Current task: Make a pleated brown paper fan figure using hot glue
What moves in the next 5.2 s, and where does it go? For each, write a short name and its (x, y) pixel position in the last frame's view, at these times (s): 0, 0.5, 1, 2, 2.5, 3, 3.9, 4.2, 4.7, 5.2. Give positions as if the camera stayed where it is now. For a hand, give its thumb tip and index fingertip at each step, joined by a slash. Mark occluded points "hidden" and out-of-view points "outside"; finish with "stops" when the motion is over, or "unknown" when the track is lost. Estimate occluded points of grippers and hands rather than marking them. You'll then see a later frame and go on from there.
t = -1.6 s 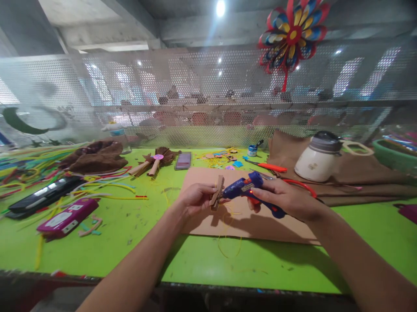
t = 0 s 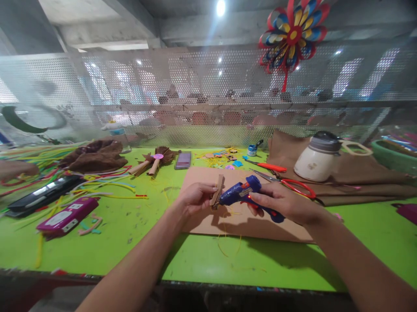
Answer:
right hand: (251, 197)/(254, 213) (254, 191)/(256, 206) (253, 194)/(256, 211) (254, 189)/(255, 203) (254, 190)/(257, 205) stops

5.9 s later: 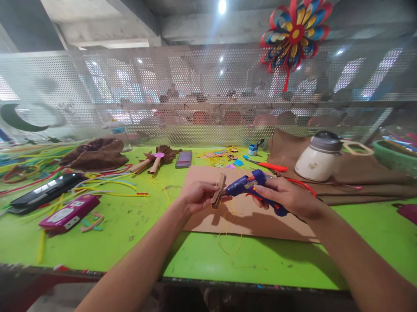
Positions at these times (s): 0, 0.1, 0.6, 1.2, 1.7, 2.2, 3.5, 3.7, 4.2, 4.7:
blue hot glue gun: (250, 182) (249, 183) (248, 184) (249, 184) (251, 181) (248, 190) (227, 175) (238, 172) stops
pleated brown paper tied with yellow string: (219, 191) (219, 191) (219, 191) (219, 190) (219, 189) (218, 190) (212, 179) (213, 181) stops
left hand: (219, 191)/(224, 187) (219, 191)/(224, 187) (218, 190)/(225, 187) (218, 190)/(225, 186) (218, 189)/(226, 186) (217, 188)/(225, 185) (213, 178)/(216, 174) (213, 178)/(217, 177) (215, 179)/(223, 178) (214, 178)/(224, 177)
right hand: (256, 189)/(258, 204) (256, 190)/(258, 205) (253, 191)/(256, 206) (255, 189)/(258, 206) (256, 189)/(258, 204) (254, 198)/(256, 212) (230, 173)/(228, 175) (230, 176)/(228, 180) (233, 175)/(229, 182) (236, 173)/(229, 183)

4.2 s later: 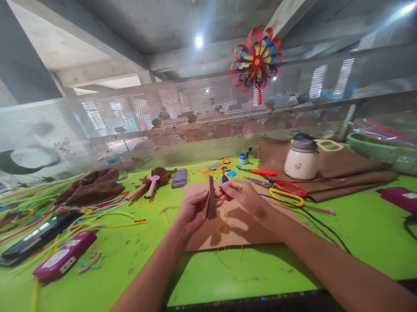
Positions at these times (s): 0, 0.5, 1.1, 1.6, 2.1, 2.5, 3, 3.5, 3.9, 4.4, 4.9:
left hand: (209, 194)/(216, 193) (208, 194)/(217, 191) (206, 191)/(209, 188) (208, 190)/(210, 189) (208, 193)/(211, 191) (208, 193)/(211, 192) (208, 194)/(211, 192) (209, 194)/(212, 192) (209, 192)/(212, 190) (210, 192)/(212, 191) (213, 193)/(216, 189)
right hand: (223, 188)/(222, 195) (225, 187)/(221, 197) (218, 196)/(218, 202) (212, 208)/(212, 213) (213, 212)/(213, 217) (214, 212)/(214, 218) (214, 214)/(213, 218) (214, 213)/(215, 218) (214, 213)/(214, 218) (215, 215)/(213, 218) (216, 210)/(217, 215)

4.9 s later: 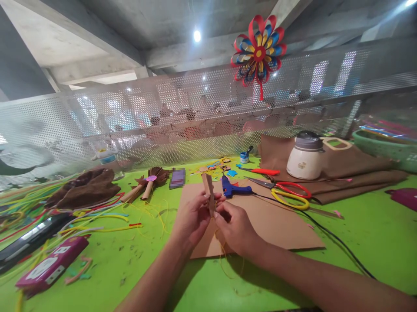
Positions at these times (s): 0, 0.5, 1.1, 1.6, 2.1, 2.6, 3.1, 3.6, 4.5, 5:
pleated brown paper tied with yellow string: (210, 195) (212, 192) (210, 193) (224, 200) (226, 198) (225, 197) (226, 196) (227, 198) (227, 187) (230, 189)
left hand: (211, 197)/(215, 192) (215, 196)/(217, 199) (215, 197)/(215, 201) (227, 204)/(230, 210) (230, 208)/(231, 211) (227, 207)/(229, 208) (230, 210)/(229, 214) (227, 211)/(230, 214) (233, 198)/(230, 204) (233, 200)/(232, 206)
right hand: (215, 215)/(216, 220) (217, 212)/(217, 216) (213, 210)/(217, 221) (222, 194)/(227, 201) (224, 194)/(230, 200) (219, 198)/(226, 204) (221, 198)/(228, 203) (222, 197)/(226, 202) (224, 188)/(226, 196) (223, 191)/(230, 198)

